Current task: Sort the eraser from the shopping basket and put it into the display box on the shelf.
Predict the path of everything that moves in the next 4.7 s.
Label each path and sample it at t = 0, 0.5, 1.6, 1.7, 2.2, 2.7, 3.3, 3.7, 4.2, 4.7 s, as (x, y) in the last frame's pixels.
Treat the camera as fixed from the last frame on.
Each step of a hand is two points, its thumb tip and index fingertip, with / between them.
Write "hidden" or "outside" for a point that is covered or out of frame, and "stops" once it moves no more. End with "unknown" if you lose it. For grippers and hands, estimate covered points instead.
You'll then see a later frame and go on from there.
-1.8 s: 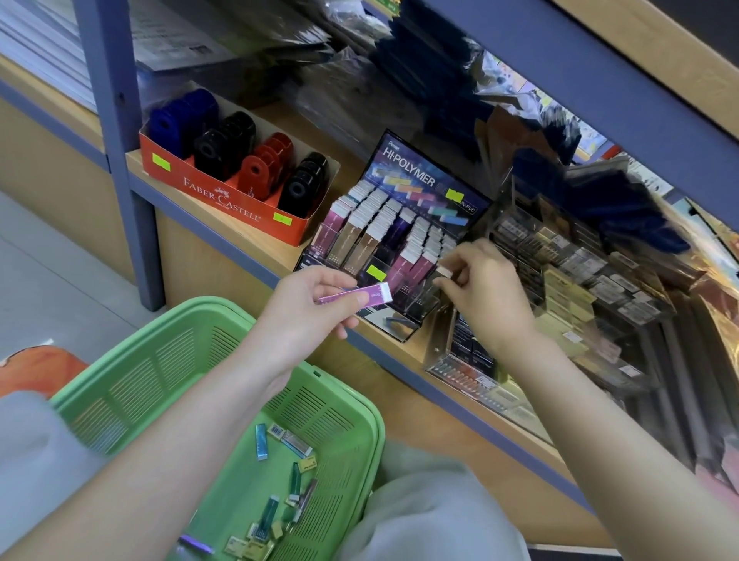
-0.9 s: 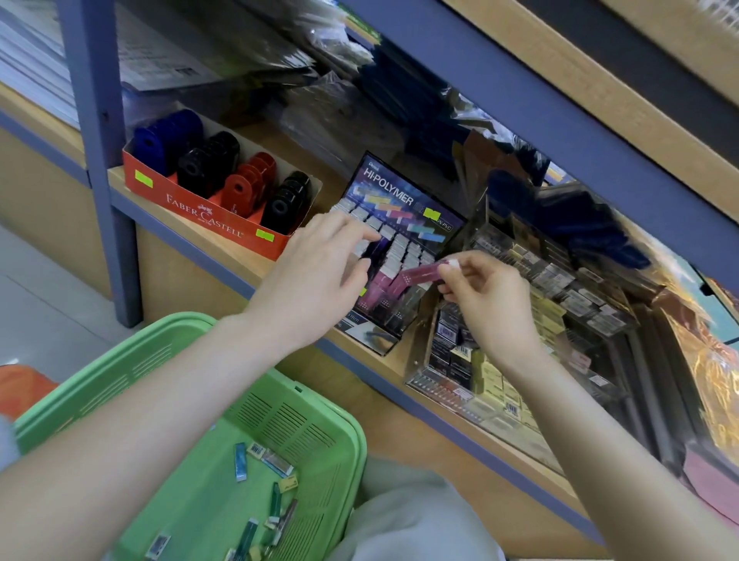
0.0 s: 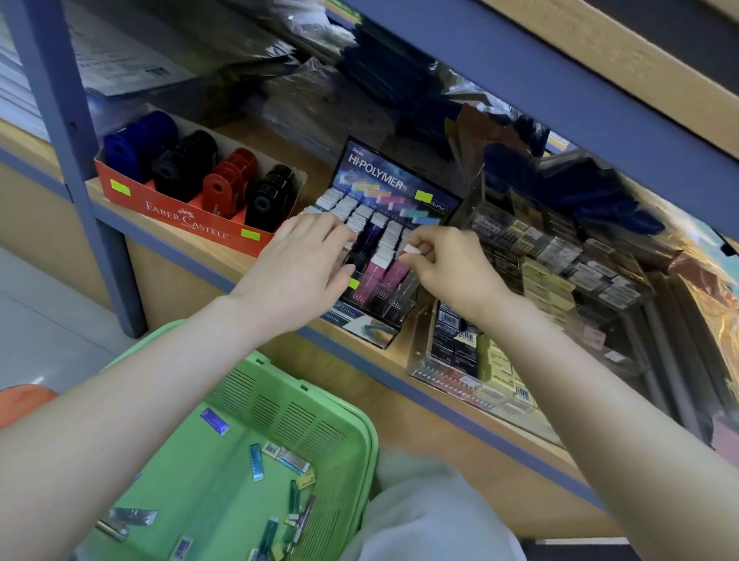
small yellow eraser: hidden hidden (185, 542) (185, 548) (135, 446) outside outside outside outside hidden
gold slim eraser: (111, 529) (111, 529) (111, 529) (111, 529) (111, 529) (111, 529) (102, 518) (99, 508) (96, 467) (127, 462)
purple slim eraser: hidden (121, 480) (121, 480) (121, 480) (121, 480) (121, 480) (119, 512) (121, 501) (124, 483) (162, 483)
bronze slim eraser: hidden hidden hidden hidden hidden hidden hidden (93, 535) (91, 495) (124, 499)
left hand: (349, 261)/(351, 235) (350, 264)/(353, 235) (51, 430)/(55, 400) (46, 432)/(54, 404) (117, 438)/(125, 416) (15, 434)/(32, 427) outside outside outside (89, 469)/(129, 466)
right hand: (402, 251)/(405, 252) (401, 267)/(406, 250) (185, 544)/(183, 537) (181, 550)/(182, 539) (137, 436)/(137, 427) (155, 469)/(138, 456) (101, 518)/(121, 516) (92, 528)/(97, 534) (99, 487)/(92, 486) (131, 481)/(123, 475)

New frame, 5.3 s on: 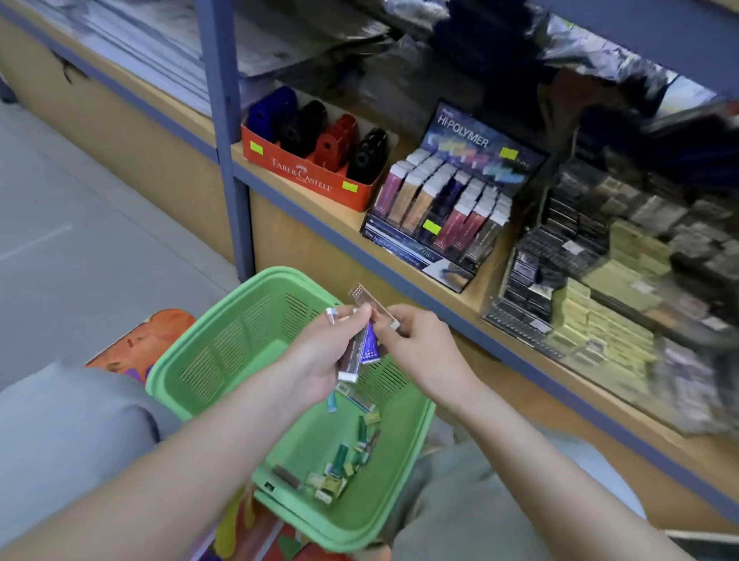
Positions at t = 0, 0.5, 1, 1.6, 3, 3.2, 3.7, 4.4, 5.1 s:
small yellow eraser: hidden hidden hidden hidden hidden hidden hidden (383, 241) (400, 275)
gold slim eraser: (375, 307) (487, 255) (489, 237) (486, 241) hidden (482, 231) (482, 231) (482, 231) hidden
purple slim eraser: (371, 344) (403, 299) (416, 285) (413, 285) (445, 236) (498, 165) (467, 187) (456, 185) (458, 187)
dark grey slim eraser: (352, 356) (384, 323) (400, 310) (395, 303) (394, 304) (385, 302) (392, 291) (398, 260) (485, 236)
bronze slim eraser: (335, 319) (377, 281) (391, 271) (386, 270) (384, 266) (370, 262) (374, 253) (368, 238) (384, 267)
left hand: (374, 307)/(381, 319) (404, 270)/(411, 288) (417, 260)/(421, 283) (416, 258)/(418, 282) (414, 257)/(417, 277) (403, 258)/(404, 271) (401, 265)/(407, 255) (400, 249)/(403, 235) (410, 268)/(414, 266)
right hand: (374, 317)/(366, 331) (469, 260)/(459, 264) (511, 218)/(504, 216) (494, 227)/(503, 219) (447, 240)/(444, 234) (506, 166)/(519, 149) (478, 168)/(483, 166) (465, 156)/(463, 163) (505, 212)/(500, 211)

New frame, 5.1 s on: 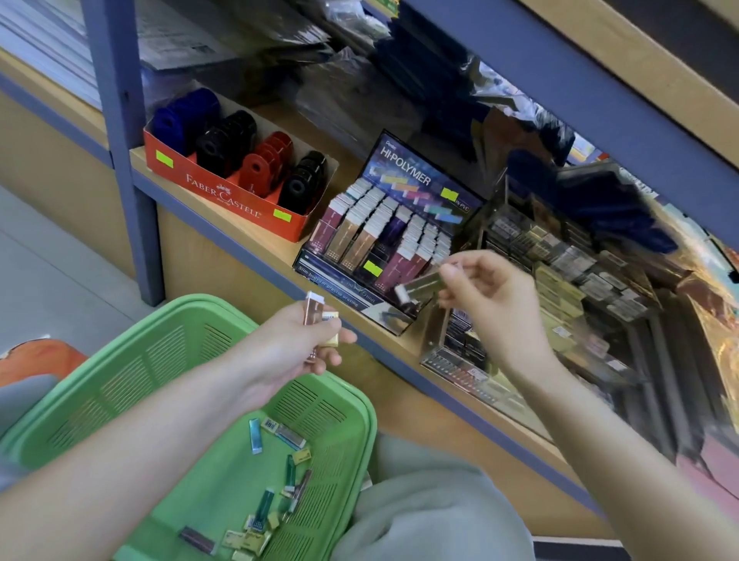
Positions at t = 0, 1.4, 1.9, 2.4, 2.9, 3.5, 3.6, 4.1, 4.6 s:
small yellow eraser: (330, 327) (360, 336) (410, 380) (549, 395) (572, 398) hidden hidden hidden hidden
bronze slim eraser: (313, 318) (323, 310) (380, 352) (500, 374) (507, 368) (491, 395) (481, 392) (484, 305) (432, 284)
left hand: (342, 321)/(347, 316) (368, 310)/(360, 317) (414, 354)/(414, 366) (522, 372)/(522, 387) (512, 361)/(514, 390) (491, 396)/(494, 389) (486, 396)/(499, 392) (432, 299)/(443, 277) (416, 277)/(433, 245)
right hand: (443, 268)/(439, 267) (350, 352)/(357, 323) (413, 369)/(411, 366) (543, 408)/(545, 383) (564, 401)/(559, 380) (538, 387)/(525, 373) (501, 405)/(497, 396) (500, 298)/(500, 292) (442, 274)/(445, 271)

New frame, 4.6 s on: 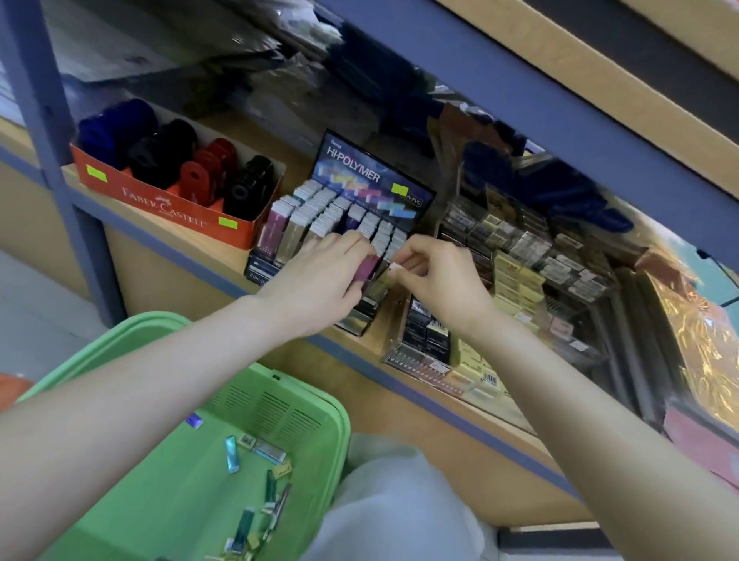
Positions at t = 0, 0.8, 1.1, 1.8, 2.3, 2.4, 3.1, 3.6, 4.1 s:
teal slim eraser: (242, 530) (242, 530) (242, 530) (225, 551) hidden hidden hidden (235, 489) (251, 476)
light blue slim eraser: hidden hidden hidden hidden (273, 523) (252, 518) (172, 483) (211, 504) (242, 520)
small yellow eraser: hidden hidden hidden outside outside outside (166, 442) (255, 469) (264, 462)
left hand: (365, 276)/(380, 243) (245, 342)/(254, 318) (84, 398)/(90, 363) (19, 442)/(16, 406) (20, 443)/(17, 409) (11, 446)/(12, 414) (152, 442)/(165, 415) (201, 446)/(207, 442) (189, 439)/(202, 414)
right hand: (391, 271)/(393, 268) (325, 358)/(310, 338) (246, 430)/(236, 408) outside/(219, 548) outside outside (162, 447)/(150, 431) (255, 459)/(242, 454) (265, 452)/(250, 452)

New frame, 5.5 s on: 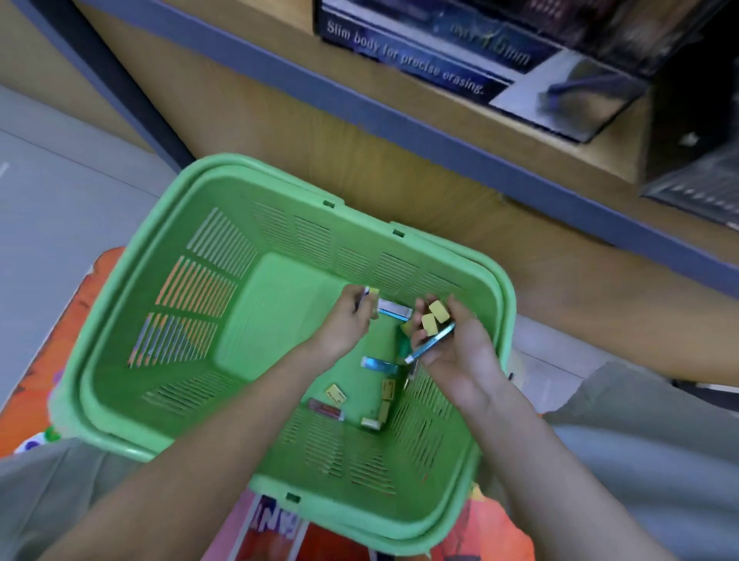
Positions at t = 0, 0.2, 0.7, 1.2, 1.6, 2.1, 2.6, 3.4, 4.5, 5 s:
purple slim eraser: (364, 296) (386, 336) (443, 382) outside outside outside outside outside outside outside
teal slim eraser: (430, 344) (447, 328) (494, 361) outside outside outside outside outside outside outside
small yellow eraser: (439, 311) (464, 296) (518, 301) outside outside outside outside outside outside outside
small yellow eraser: (430, 324) (450, 309) (502, 317) outside outside outside outside outside hidden hidden
small yellow eraser: (372, 297) (400, 312) (468, 374) outside outside outside outside outside outside outside
left hand: (374, 292)/(371, 299) (397, 297)/(413, 306) (515, 381)/(508, 363) outside outside outside outside outside outside outside
right hand: (442, 295)/(425, 298) (469, 277)/(452, 278) (546, 286)/(513, 277) outside outside outside outside outside outside outside

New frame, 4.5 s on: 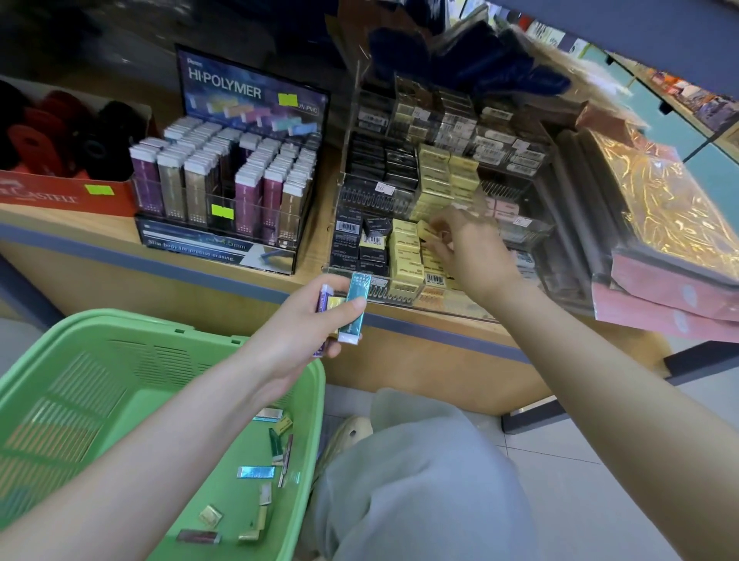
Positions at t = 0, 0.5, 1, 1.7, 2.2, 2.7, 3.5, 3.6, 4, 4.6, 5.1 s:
purple slim eraser: (323, 315) (300, 311) (242, 299) (70, 238) outside (31, 245) (272, 271) (287, 277) (301, 284) (281, 147) (241, 137)
teal slim eraser: (354, 308) (335, 304) (281, 316) (189, 115) (174, 126) (166, 129) (166, 129) (166, 129) (166, 129) hidden hidden
small yellow eraser: (335, 304) (313, 301) (255, 303) (88, 233) (12, 198) (63, 235) (443, 250) (444, 248) hidden hidden hidden
left hand: (366, 298)/(367, 293) (344, 294)/(347, 286) (293, 292)/(297, 285) (106, 234)/(125, 235) (8, 186)/(37, 186) (53, 216)/(85, 227) (275, 271)/(288, 261) (291, 275)/(301, 270) (304, 274)/(307, 261) (200, 164)/(209, 139) (190, 172)/(197, 142)
right hand: (432, 239)/(433, 219) (441, 241)/(440, 225) (276, 270)/(279, 281) (187, 92)/(185, 83) (159, 120)/(161, 120) (77, 254)/(17, 213) (434, 250)/(438, 238) (435, 250)/(439, 238) (383, 235)/(377, 245) (295, 140)/(293, 139) (237, 115)/(236, 108)

